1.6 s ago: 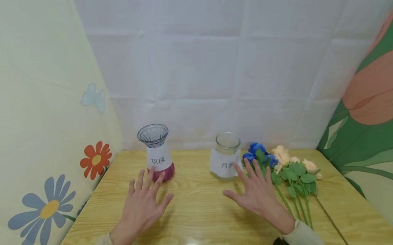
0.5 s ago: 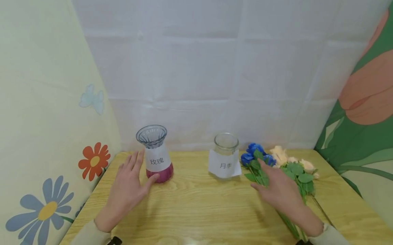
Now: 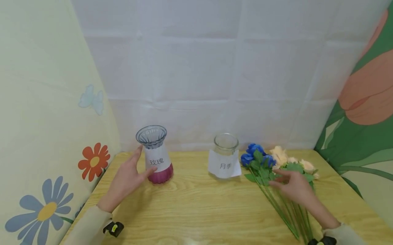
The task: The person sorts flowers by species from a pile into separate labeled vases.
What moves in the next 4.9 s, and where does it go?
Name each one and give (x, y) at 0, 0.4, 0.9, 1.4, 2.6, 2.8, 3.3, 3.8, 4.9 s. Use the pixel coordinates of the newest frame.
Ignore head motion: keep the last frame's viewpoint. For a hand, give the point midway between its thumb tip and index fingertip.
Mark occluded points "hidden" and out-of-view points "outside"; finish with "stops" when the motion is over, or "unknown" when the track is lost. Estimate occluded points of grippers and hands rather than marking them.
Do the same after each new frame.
blue rose: (274, 179) (274, 179) (274, 179) (275, 182) (277, 180) (278, 179) (277, 176) (270, 174) (246, 167)
left hand: (142, 156) (144, 155) (150, 154) (150, 155) (150, 161) stops
right hand: (264, 176) (272, 184) (272, 191) (270, 193) (271, 187) (271, 185) (269, 181) (261, 180) (235, 174)

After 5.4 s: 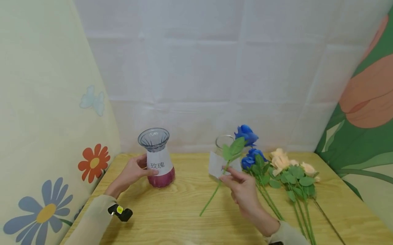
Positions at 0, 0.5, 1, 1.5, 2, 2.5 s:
blue rose: (228, 164) (210, 161) (195, 155) (185, 142) (184, 119) (189, 105)
right hand: (216, 172) (199, 170) (183, 163) (173, 150) (172, 124) (176, 110)

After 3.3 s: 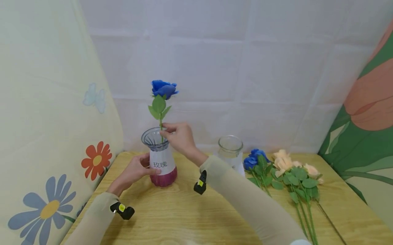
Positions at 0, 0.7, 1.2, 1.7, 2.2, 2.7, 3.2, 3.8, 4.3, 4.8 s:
blue rose: (161, 120) (161, 137) stops
blue rose: (265, 182) (265, 182) (265, 182) (265, 182) (265, 182) (265, 182) (269, 185) (270, 184) (274, 184) (278, 179)
right hand: (153, 129) (189, 154) (229, 176) (259, 186) (268, 192) (262, 191) (259, 190) (259, 188) (262, 184) (265, 178)

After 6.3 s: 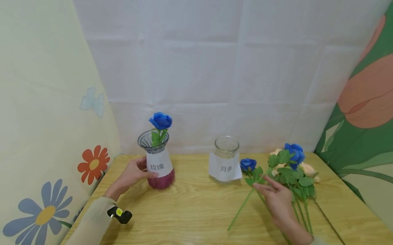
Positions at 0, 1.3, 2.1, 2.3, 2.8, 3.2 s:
blue rose: (264, 176) (233, 163) (211, 134) (208, 125) (204, 105) (195, 102)
right hand: (252, 178) (222, 166) (199, 137) (196, 127) (191, 107) (182, 106)

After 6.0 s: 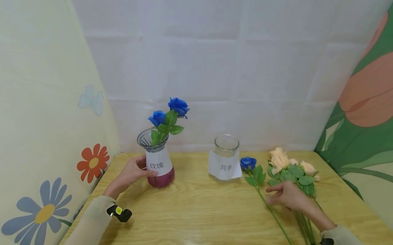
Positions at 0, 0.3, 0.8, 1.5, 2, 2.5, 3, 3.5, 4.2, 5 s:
blue rose: (259, 191) (259, 191) (259, 191) (263, 190) (262, 190) (262, 189) (262, 188) (261, 183) (256, 178) (242, 166)
right hand: (259, 197) (257, 200) (254, 201) (257, 196) (255, 192) (255, 189) (253, 188) (253, 184) (251, 177) (237, 167)

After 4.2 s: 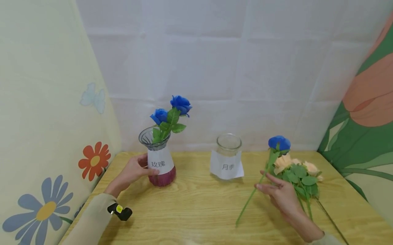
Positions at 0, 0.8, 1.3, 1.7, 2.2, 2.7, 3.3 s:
blue rose: (264, 176) (252, 162) (235, 152) (219, 145) (203, 134) (194, 114) (191, 97)
right hand: (253, 177) (239, 166) (223, 157) (207, 151) (188, 140) (179, 119) (176, 101)

